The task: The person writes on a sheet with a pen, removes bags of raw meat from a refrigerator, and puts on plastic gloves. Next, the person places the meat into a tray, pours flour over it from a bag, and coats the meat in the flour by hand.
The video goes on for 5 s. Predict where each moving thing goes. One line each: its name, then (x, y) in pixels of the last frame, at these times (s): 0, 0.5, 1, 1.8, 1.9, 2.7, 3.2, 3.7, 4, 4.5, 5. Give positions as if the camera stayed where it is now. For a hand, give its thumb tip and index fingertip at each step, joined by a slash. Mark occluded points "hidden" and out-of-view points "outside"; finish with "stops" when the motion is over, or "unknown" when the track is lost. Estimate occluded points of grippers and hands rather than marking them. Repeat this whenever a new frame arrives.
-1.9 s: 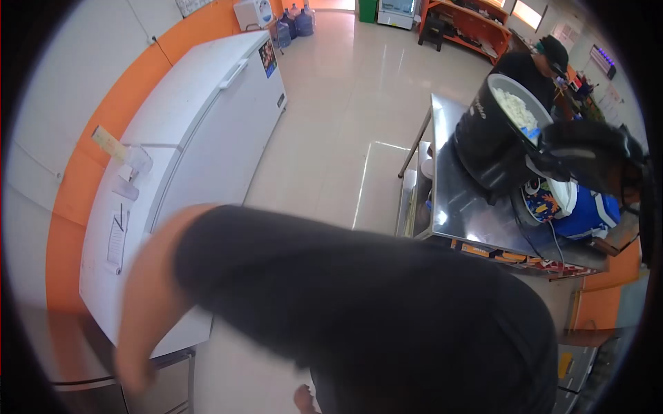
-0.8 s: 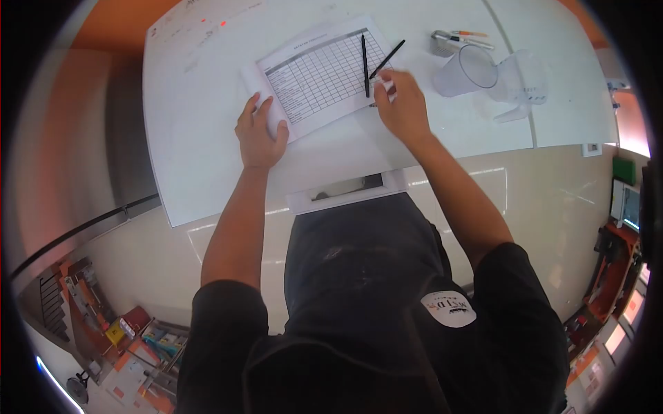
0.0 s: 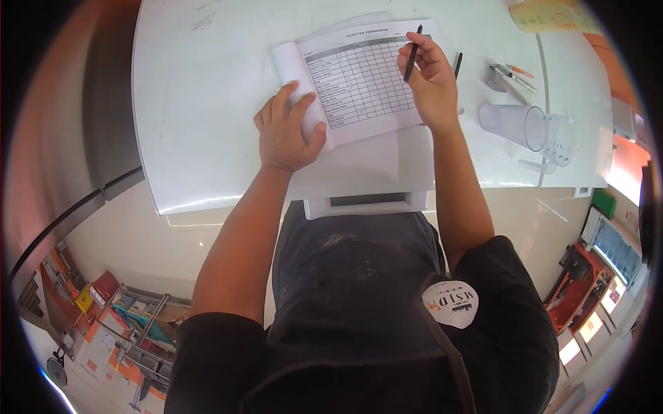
black pen: (412, 54) (383, 44) (390, 41) (389, 40) (394, 39) (387, 50) (394, 49) (368, 44) (302, 84) hidden hidden
left hand: (319, 125)/(311, 97) (316, 126)/(314, 97) (315, 126)/(314, 97) (315, 125)/(313, 96) (315, 125)/(313, 96) (316, 125)/(313, 97) (316, 125)/(314, 97) (315, 124)/(312, 95) (309, 128)/(298, 97) (145, 389)/(132, 379) (128, 413)/(122, 407)
right hand: (409, 55)/(402, 39) (355, 44)/(356, 44) (351, 47)/(359, 49) (353, 46)/(363, 52) (356, 46)/(364, 52) (347, 54)/(358, 58) (354, 51)/(363, 57) (350, 80)/(362, 69) (334, 121)/(343, 95) (207, 259)/(202, 251) (140, 286)/(140, 283)

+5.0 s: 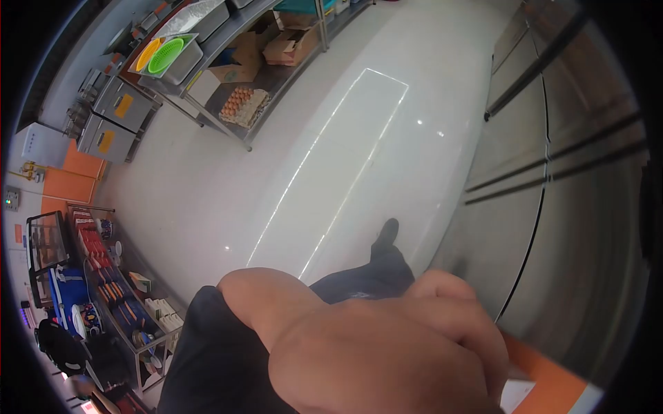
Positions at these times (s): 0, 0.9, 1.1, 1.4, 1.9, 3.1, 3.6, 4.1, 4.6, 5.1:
stainless steel refrigerator door: (565, 78) (565, 78) (588, 65) outside (563, 6) (565, 7) hidden hidden hidden hidden
clear plastic meat bag: hidden hidden hidden (623, 145) (623, 145) (624, 163) (621, 158) (612, 115) (568, 67) outside
left hand: outside (331, 106)/(324, 107) (348, 53)/(342, 56) (388, 29)/(383, 31) (506, 18)/(505, 4) (536, 19)/(536, 17) (538, 30)/(539, 30) (555, 50)/(561, 56) (577, 45)/(590, 54) outside
right hand: (424, 287)/(427, 280) (584, 111)/(599, 132) (585, 105)/(592, 126) (481, 22)/(485, 22) (561, 98)/(562, 99) (619, 149)/(625, 160) (613, 150)/(620, 163) (605, 101)/(617, 113) (559, 54)/(566, 40) outside

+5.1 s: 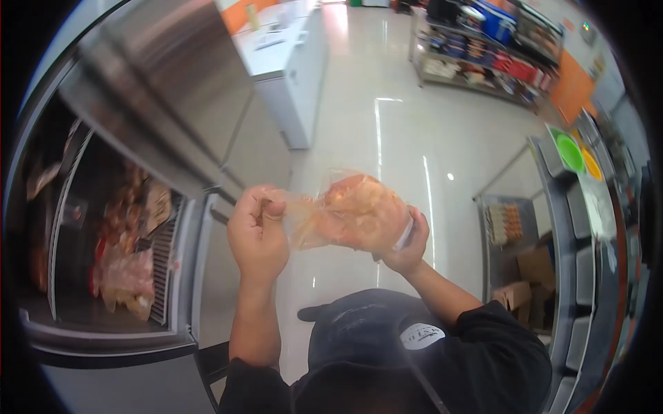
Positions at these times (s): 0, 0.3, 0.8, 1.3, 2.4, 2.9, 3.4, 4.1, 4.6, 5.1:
clear plastic meat bag: (357, 214) (495, 231) (563, 241) (590, 227) hidden hidden hidden hidden hidden hidden
left hand: (279, 198)/(279, 197) (510, 192)/(501, 195) (593, 210)/(590, 216) (604, 211)/(600, 215) unknown
right hand: (368, 243)/(414, 211) (483, 255)/(516, 240) (538, 261)/(564, 260) (566, 295)/(566, 303) outside outside unknown

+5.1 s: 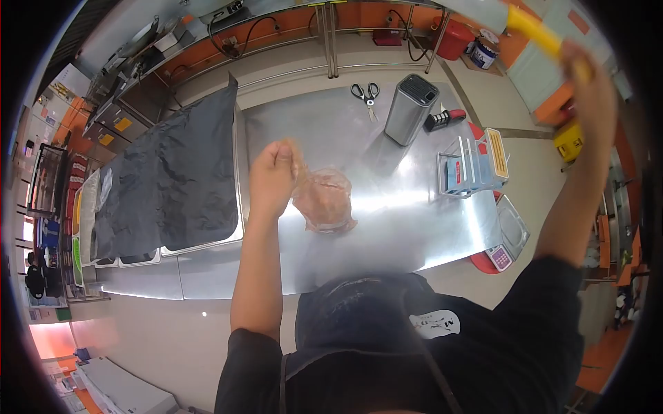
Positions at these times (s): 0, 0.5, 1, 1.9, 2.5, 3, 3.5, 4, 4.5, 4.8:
clear plastic meat bag: (323, 199) (317, 205) (308, 210) (324, 202) (340, 206) (331, 220) (176, 344) (119, 410) (79, 371) (72, 355)
yellow-handled knife: (518, 23) (354, 214) (341, 240) (495, 125) (432, 76) (428, 72) (428, 72) (428, 72) hidden hidden
left hand: (287, 144)/(297, 154) (287, 142)/(297, 152) (286, 148)/(294, 157) (260, 183)/(262, 172) (268, 196)/(268, 185) (270, 214)/(268, 201) (71, 340)/(84, 342) unknown
right hand: (557, 51)/(557, 41) (369, 258)/(366, 269) (347, 283)/(352, 295) (517, 158)/(516, 147) (427, 54)/(444, 57) (339, 241)/(331, 206) (217, 331)/(204, 300) (134, 382)/(118, 369) (89, 357)/(79, 346) (87, 352)/(80, 341)

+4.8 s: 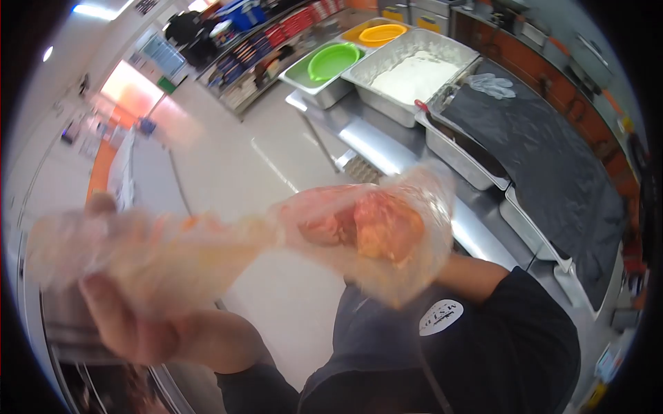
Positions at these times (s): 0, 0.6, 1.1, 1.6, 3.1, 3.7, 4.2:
clear plastic meat bag: (357, 233) (359, 68) (375, 58) (369, 37) (371, 32) outside (374, 5)
left hand: (80, 260)/(77, 229) (322, 82)/(330, 84) (364, 48)/(364, 60) (376, 31)/(374, 41) (385, 12)/(384, 14) outside (378, 63)/(388, 61)
right hand: (360, 240)/(366, 198) (360, 74)/(360, 73) (391, 53)/(383, 56) (389, 38)/(392, 51) (404, 15)/(402, 13) outside (465, 62)/(462, 57)

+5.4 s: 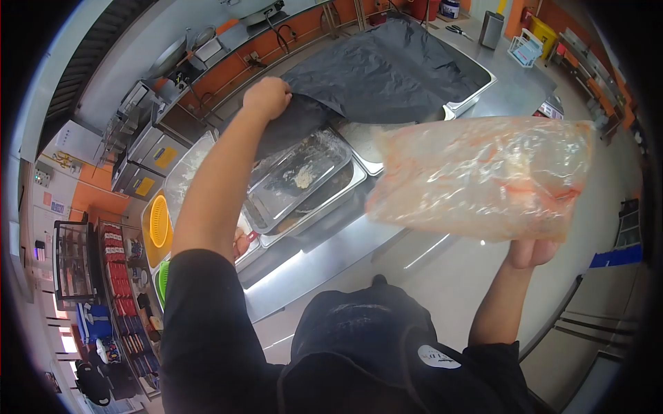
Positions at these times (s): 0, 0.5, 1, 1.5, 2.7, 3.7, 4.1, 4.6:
clear plastic meat bag: (482, 178) (294, 166) (294, 173) (294, 173) (294, 173) (294, 173) hidden hidden
black plastic cover sheet: (373, 78) (360, 74) (332, 90) (332, 90) (332, 90) hidden hidden hidden
clear plastic glove: (247, 133) (247, 133) (247, 133) (247, 133) (247, 133) (230, 201) (223, 240) (346, 336)
left hand: (289, 97)/(287, 94) (278, 78)/(276, 76) (239, 191)/(231, 167) (298, 342)/(312, 305) (297, 318)/(300, 304) (297, 384)/(300, 383) (265, 352)/(264, 345) (288, 348)/(289, 344)
right hand: (566, 212)/(568, 180) (358, 138)/(353, 140) (381, 186)/(381, 172) (387, 366)/(378, 310) (386, 326)/(388, 307) (232, 138)/(236, 131) (223, 263)/(210, 260) (321, 374)/(310, 358)

